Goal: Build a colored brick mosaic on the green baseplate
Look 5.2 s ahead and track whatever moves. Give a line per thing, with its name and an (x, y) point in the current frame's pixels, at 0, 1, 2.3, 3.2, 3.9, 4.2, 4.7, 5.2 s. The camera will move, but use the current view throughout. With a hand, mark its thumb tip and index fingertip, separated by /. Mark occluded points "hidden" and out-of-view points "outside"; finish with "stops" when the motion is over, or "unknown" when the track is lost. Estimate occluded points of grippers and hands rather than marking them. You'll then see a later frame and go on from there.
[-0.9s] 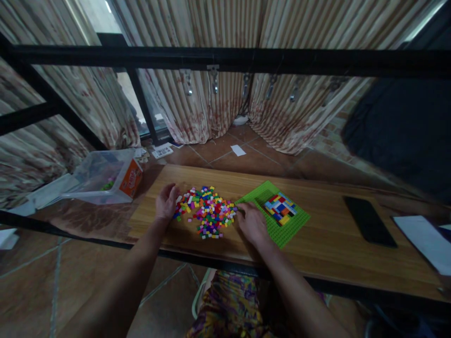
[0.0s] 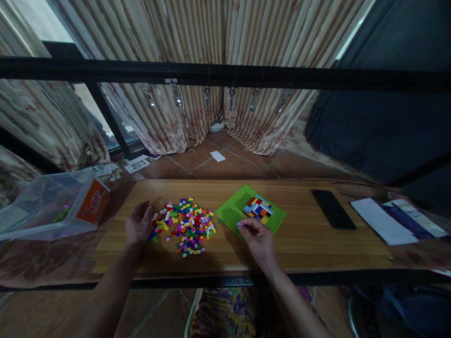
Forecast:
small pink brick: (240, 224) (267, 214) hidden hidden hidden hidden hidden hidden
small dark brick: hidden hidden hidden (210, 215) (268, 223) (267, 217) stops
right hand: (240, 225)/(240, 226) (267, 215)/(268, 215) (215, 217)/(207, 217) (214, 215)/(209, 217) (270, 222)/(269, 221) (270, 218)/(267, 218) (268, 218)/(266, 217) (270, 219)/(274, 212)

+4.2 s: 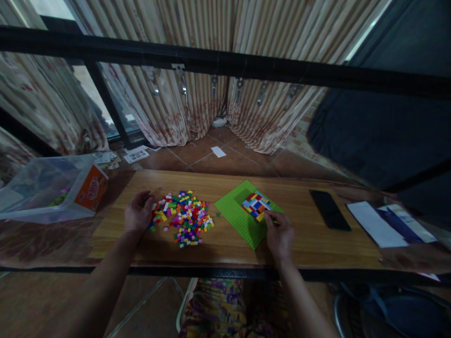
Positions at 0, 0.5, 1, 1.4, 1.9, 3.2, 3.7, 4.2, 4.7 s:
green baseplate with brick mosaic: (249, 212) (249, 212) (249, 212) (251, 212) (254, 219) (230, 217) (238, 221) stops
right hand: (267, 214)/(265, 214) (266, 214)/(264, 213) (267, 215)/(271, 209) (255, 217)/(259, 194) (267, 221)/(254, 199) (242, 218)/(228, 197) (245, 222)/(236, 203) (194, 251)/(192, 254) (193, 246)/(191, 246)

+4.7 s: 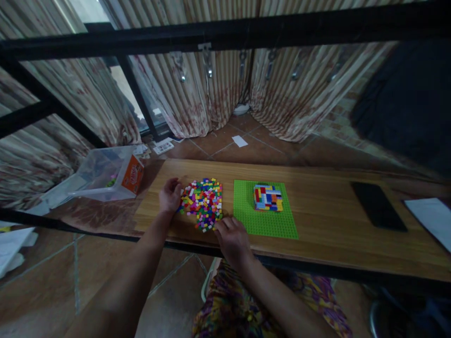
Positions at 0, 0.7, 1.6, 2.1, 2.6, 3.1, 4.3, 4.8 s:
small red brick: hidden hidden (227, 205) (221, 199) (222, 203) (234, 208) (282, 244) (287, 212)
small white brick: hidden hidden hidden hidden (183, 189) (167, 179) (275, 243) (279, 212)
left hand: (181, 185)/(179, 180) (180, 185)/(179, 180) (167, 181)/(173, 180) (184, 193)/(183, 182) (183, 192)/(183, 182) (167, 179)/(163, 176) (280, 247)/(277, 243) (272, 214)/(274, 210)
right hand: (216, 229)/(215, 229) (214, 227)/(215, 231) (229, 204)/(225, 203) (222, 203)/(219, 201) (226, 206)/(220, 205) (238, 213)/(230, 211) (282, 248)/(275, 248) (290, 215)/(283, 213)

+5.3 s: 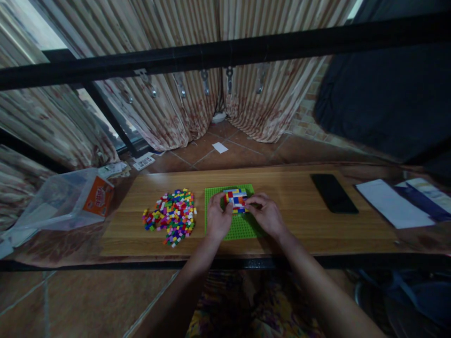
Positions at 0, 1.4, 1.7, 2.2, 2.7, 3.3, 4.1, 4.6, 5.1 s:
left hand: (230, 203)/(227, 194) (233, 204)/(229, 194) (233, 204)/(229, 194) (232, 204)/(229, 194) (228, 215)/(226, 204) (227, 216)/(227, 204) (228, 216)/(227, 204) (179, 248)/(171, 235) (178, 239)/(173, 226)
right hand: (246, 205)/(244, 205) (242, 203)/(239, 206) (242, 205)/(238, 207) (251, 200)/(248, 201) (235, 209)/(232, 210) (237, 208)/(235, 207) (236, 207)/(237, 204) (214, 235)/(210, 231) (196, 229)/(191, 225)

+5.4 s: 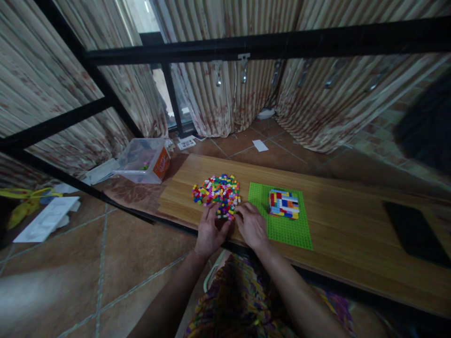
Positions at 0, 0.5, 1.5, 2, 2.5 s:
small pale brick: hidden (235, 212) (291, 224) (289, 208) (282, 206)
right hand: (236, 214)/(232, 213) (236, 214)/(233, 215) (295, 223)/(289, 221) (293, 210)/(284, 209) (287, 209)/(281, 208)

